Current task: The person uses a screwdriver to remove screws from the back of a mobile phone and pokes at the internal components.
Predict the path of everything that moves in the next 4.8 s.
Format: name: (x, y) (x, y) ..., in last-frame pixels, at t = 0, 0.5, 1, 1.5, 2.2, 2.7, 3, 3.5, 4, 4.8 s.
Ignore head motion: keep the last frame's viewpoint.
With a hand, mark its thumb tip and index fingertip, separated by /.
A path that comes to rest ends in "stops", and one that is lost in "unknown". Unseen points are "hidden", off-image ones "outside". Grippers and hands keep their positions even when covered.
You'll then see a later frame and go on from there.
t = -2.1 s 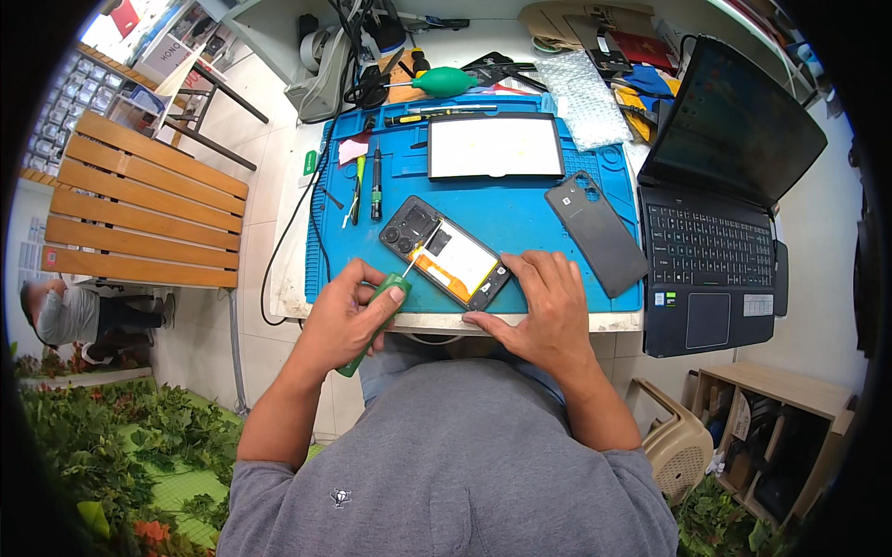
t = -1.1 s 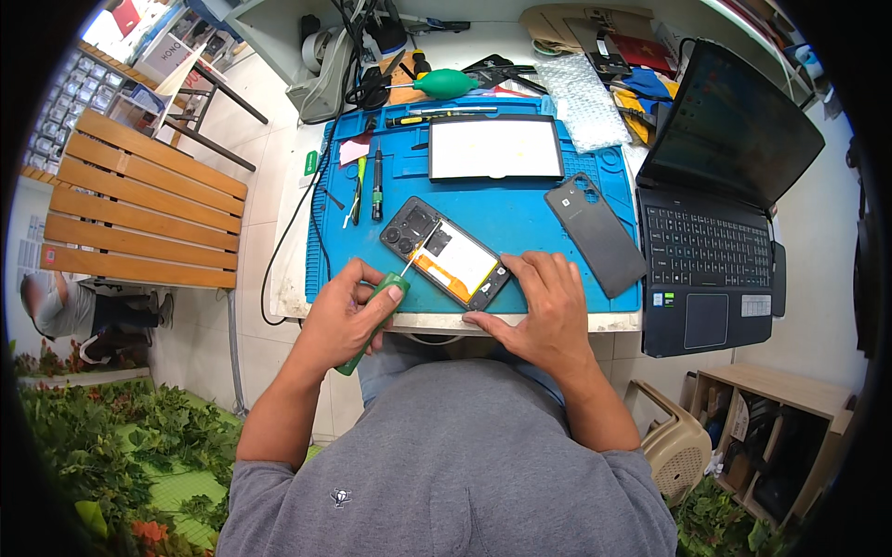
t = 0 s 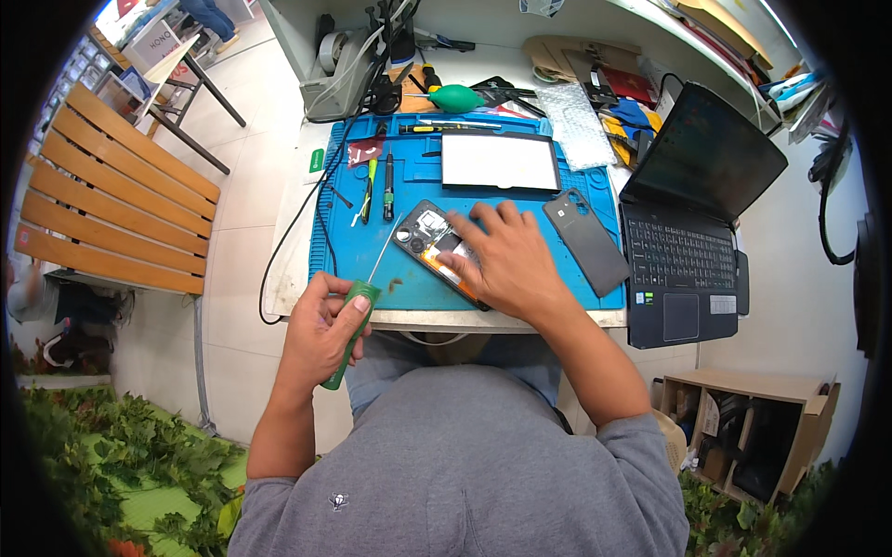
green-handled screwdriver: (358, 304) (352, 311) (368, 332) (435, 327) (438, 324) (406, 310) (357, 310) (347, 316) (378, 324) (432, 339)
opened phone with exposed internals: (446, 253) (446, 253) (446, 253) (446, 253) (446, 253) (446, 253) (445, 255) (480, 255) (463, 264) (463, 264)
left hand: (365, 296)/(356, 297) (355, 308)/(349, 307) (374, 330)/(367, 324) (443, 333)/(428, 323) (451, 331)/(431, 323) (417, 306)/(405, 304) (362, 302)/(354, 303) (346, 312)/(341, 309) (384, 324)/(375, 318) (439, 352)/(422, 336)
right hand: (445, 255)/(465, 212) (444, 243)/(441, 208) (551, 245)/(551, 238) (491, 318)/(521, 271) (488, 319)/(517, 273) (468, 313)/(501, 255) (451, 283)/(476, 246) (478, 264)/(460, 262) (497, 322)/(519, 274) (494, 314)/(529, 244)

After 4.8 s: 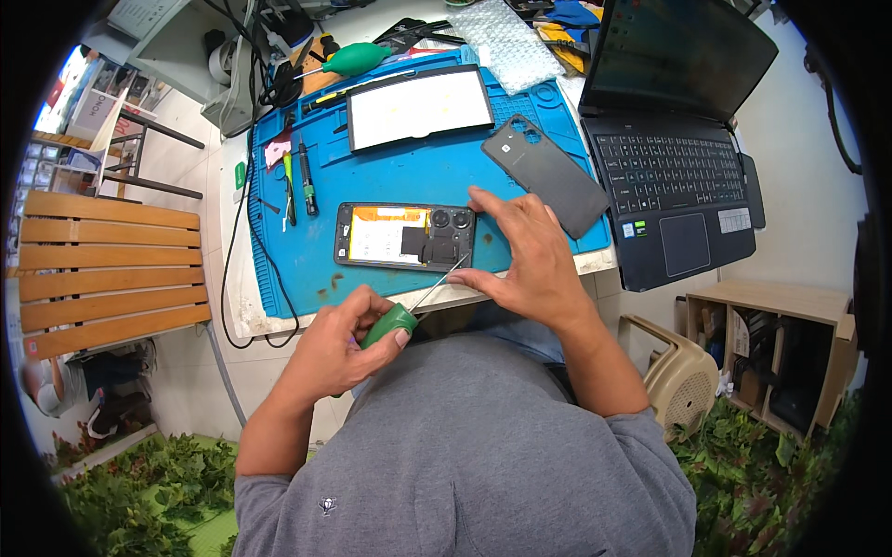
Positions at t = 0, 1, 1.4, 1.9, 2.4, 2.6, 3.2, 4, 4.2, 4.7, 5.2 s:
green-handled screwdriver: (394, 323) (389, 313) (389, 314) (389, 312) (389, 313) (390, 311) (394, 307) (371, 270) stops
left hand: (403, 337)/(385, 322) (399, 328)/(379, 311) (399, 328)/(379, 311) (398, 328)/(380, 312) (398, 325)/(381, 310) (399, 327)/(380, 313) (404, 320)/(382, 308) (376, 290)/(365, 252) (376, 293)/(368, 256) (379, 287)/(367, 252) (377, 297)/(367, 259)

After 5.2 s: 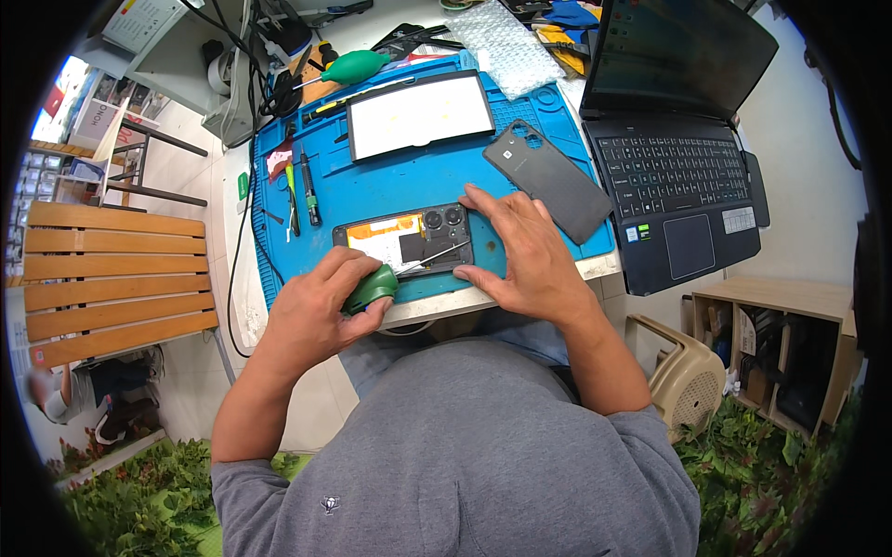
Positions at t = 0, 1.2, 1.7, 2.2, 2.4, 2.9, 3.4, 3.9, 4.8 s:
left hand: (383, 305)/(372, 267) (380, 298)/(368, 262) (378, 300)/(366, 264) (380, 300)/(369, 265) (383, 295)/(371, 262) (385, 293)/(371, 260) (383, 290)/(370, 256) (384, 305)/(372, 270) (401, 309)/(383, 277)

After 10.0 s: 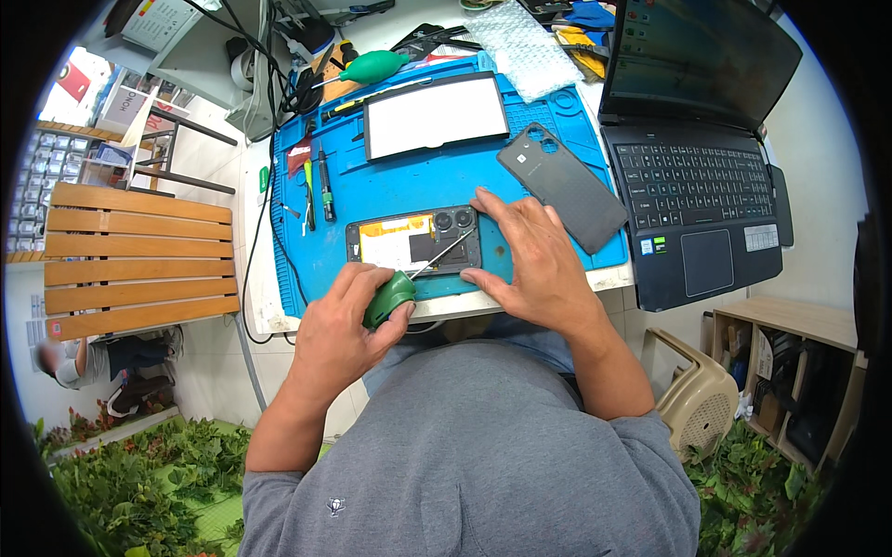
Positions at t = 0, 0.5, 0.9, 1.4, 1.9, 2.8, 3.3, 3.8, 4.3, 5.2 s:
green-handled screwdriver: (397, 290) (400, 291) (400, 289) (402, 291) (403, 288) (407, 291) (408, 289) (395, 295) (397, 359) (392, 288)
left hand: (407, 306)/(390, 277) (409, 309)/(392, 280) (410, 306)/(391, 278) (415, 311)/(393, 280) (412, 308)/(395, 276) (417, 310)/(395, 280) (420, 308)/(398, 280) (412, 313)/(388, 282) (404, 380)/(401, 335) (402, 303)/(386, 273)
right hand: (467, 279)/(481, 192) (468, 277)/(482, 192) (469, 278)/(480, 195) (470, 277)/(481, 193) (469, 277)/(480, 193) (470, 274)/(481, 192) (471, 273)/(481, 193) (466, 275)/(490, 187) (497, 343)/(524, 352) (526, 243)/(520, 215)

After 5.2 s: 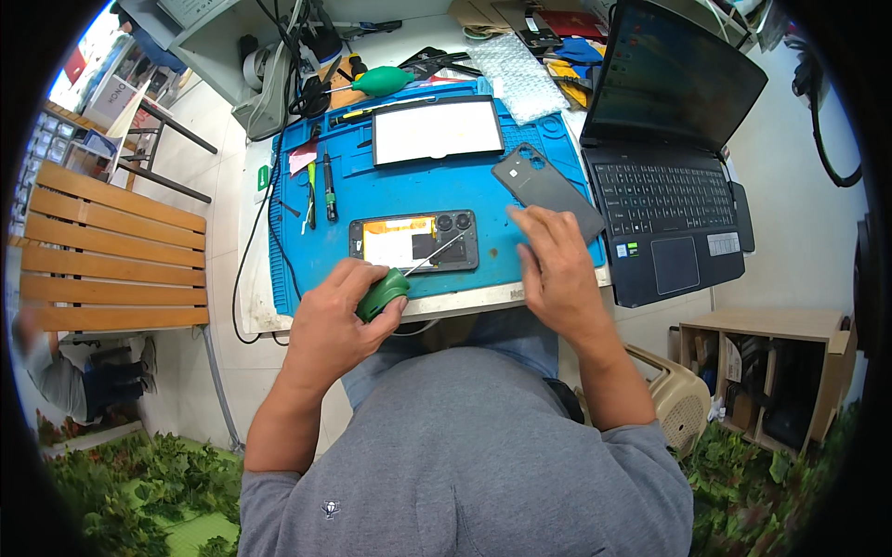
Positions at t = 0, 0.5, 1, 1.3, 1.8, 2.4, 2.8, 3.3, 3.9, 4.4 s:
green-handled screwdriver: (390, 287) (415, 294) (421, 303) (425, 302) (433, 303) (442, 303) (449, 303) (456, 304) stops
left hand: (400, 301)/(386, 272) (427, 310)/(402, 288) (434, 312)/(411, 298) (438, 313)/(412, 299) (449, 311)/(419, 305) (463, 304)/(429, 309) (469, 299)/(438, 307) (470, 299)/(443, 305) (468, 300)/(438, 303) (467, 296)/(440, 298)
right hand: (516, 247)/(512, 222) (471, 275)/(477, 246) (470, 277)/(474, 247) (470, 278)/(474, 248) (471, 277)/(473, 249) (482, 271)/(474, 252) (488, 276)/(471, 251) stops

